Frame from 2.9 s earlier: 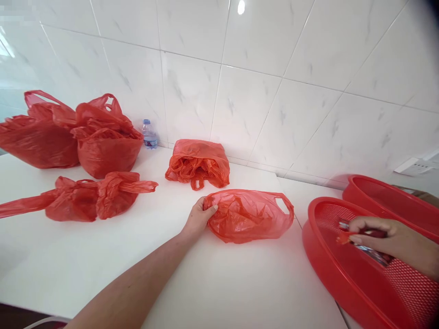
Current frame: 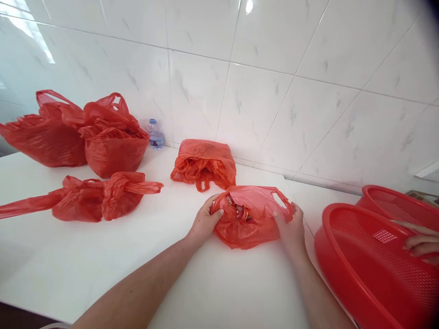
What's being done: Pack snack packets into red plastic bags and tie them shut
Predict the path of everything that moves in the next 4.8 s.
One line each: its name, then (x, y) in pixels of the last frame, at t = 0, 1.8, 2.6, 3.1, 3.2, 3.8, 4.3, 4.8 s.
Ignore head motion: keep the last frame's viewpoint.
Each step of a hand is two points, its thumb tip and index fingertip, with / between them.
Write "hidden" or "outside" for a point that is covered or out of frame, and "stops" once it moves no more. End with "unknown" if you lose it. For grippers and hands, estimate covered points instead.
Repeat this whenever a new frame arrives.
red plastic bag: (250, 218) (258, 210) (262, 246) (252, 252) (247, 253) (244, 269) (250, 262) (246, 259)
left hand: (225, 210)/(224, 195) (232, 198)/(230, 199) (235, 212)/(240, 215) (226, 202)/(229, 200) (226, 203)/(229, 195) (249, 233)/(252, 232) (256, 252)/(261, 221) (238, 214)/(235, 220)
right hand: (276, 212)/(291, 202) (277, 215)/(268, 214) (307, 226)/(296, 228) (299, 219)/(266, 229) (274, 223)/(249, 235) (245, 233)/(240, 232) (255, 219)/(252, 228) (259, 222)/(252, 235)

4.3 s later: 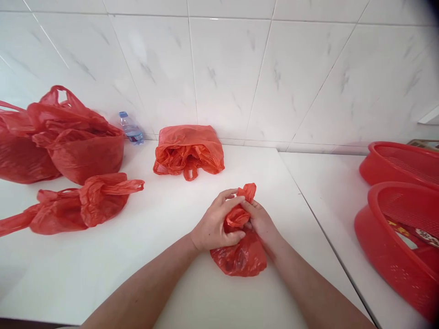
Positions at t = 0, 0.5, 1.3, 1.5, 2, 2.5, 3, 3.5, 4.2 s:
red plastic bag: (239, 243) (235, 241) (242, 243) (243, 242) (255, 224) (261, 222) (213, 207) (117, 202) (116, 211)
left hand: (245, 233)/(247, 201) (224, 198)/(223, 204) (238, 219)/(245, 219) (234, 220)/(243, 218) (233, 220)/(240, 225) (253, 242)/(250, 206) (204, 209)/(210, 192) (104, 215)/(109, 189) (192, 200)/(193, 177)
right hand: (242, 200)/(241, 209) (244, 203)/(239, 216) (244, 214)/(238, 207) (244, 215)/(236, 205) (267, 192)/(269, 189) (263, 194)/(263, 192) (247, 200)/(246, 197) (246, 202)/(244, 200) (246, 202)/(243, 201)

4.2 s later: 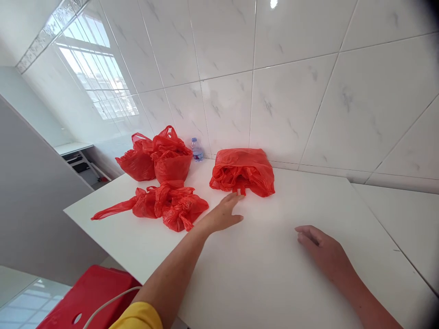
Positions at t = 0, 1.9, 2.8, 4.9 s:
red plastic bag: hidden (303, 224) (296, 218) (335, 237)
left hand: (241, 217)/(243, 195) (252, 184)/(254, 184) (264, 224)/(276, 218) (276, 210)/(268, 212)
right hand: (301, 235)/(297, 233) (384, 237)/(394, 243) (378, 235)/(383, 232) unknown

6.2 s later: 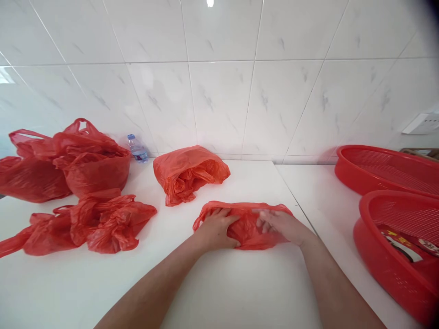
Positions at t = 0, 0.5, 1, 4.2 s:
red plastic bag: (247, 225) (242, 221) (243, 217) (246, 218)
left hand: (237, 246)/(241, 219) (236, 221)/(234, 208) (230, 217)/(237, 212) (211, 200)/(210, 196)
right hand: (262, 212)/(254, 213) (276, 195)/(262, 194) (278, 195)/(267, 191) unknown

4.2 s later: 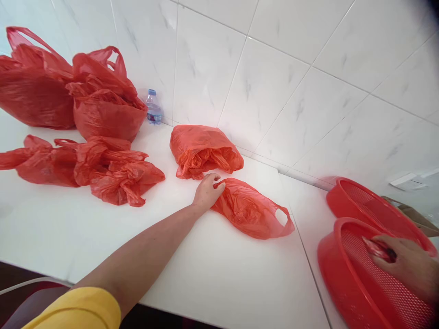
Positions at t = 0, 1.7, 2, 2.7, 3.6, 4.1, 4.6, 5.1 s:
red plastic bag: (251, 210) (252, 206) (252, 206) (251, 206) (247, 206) (250, 205) (267, 194) (270, 203)
dark red snack packet: hidden hidden hidden (344, 220) (256, 206) (256, 206) hidden hidden
left hand: (223, 184)/(221, 180) (217, 185)/(218, 177) (217, 185)/(219, 177) (217, 185)/(219, 177) (218, 180)/(217, 175) (219, 186)/(221, 174) (239, 140)/(235, 127) (272, 152)/(277, 130)

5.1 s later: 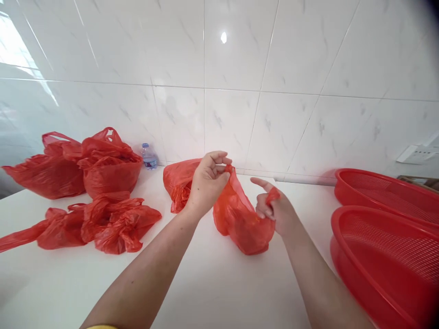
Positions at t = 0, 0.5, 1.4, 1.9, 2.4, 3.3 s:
red plastic bag: (244, 219) (246, 229) (245, 227) (248, 229) (247, 234) (249, 234)
left hand: (230, 174)/(227, 155) (242, 207)/(237, 191) (235, 225)/(237, 229) (234, 222)/(235, 225) (238, 229)/(240, 236) (228, 219)/(230, 221)
right hand: (263, 191)/(254, 181) (239, 200)/(243, 204) (250, 225)/(247, 226) (253, 227)/(251, 219) (260, 226)/(254, 207) (263, 213)/(264, 211)

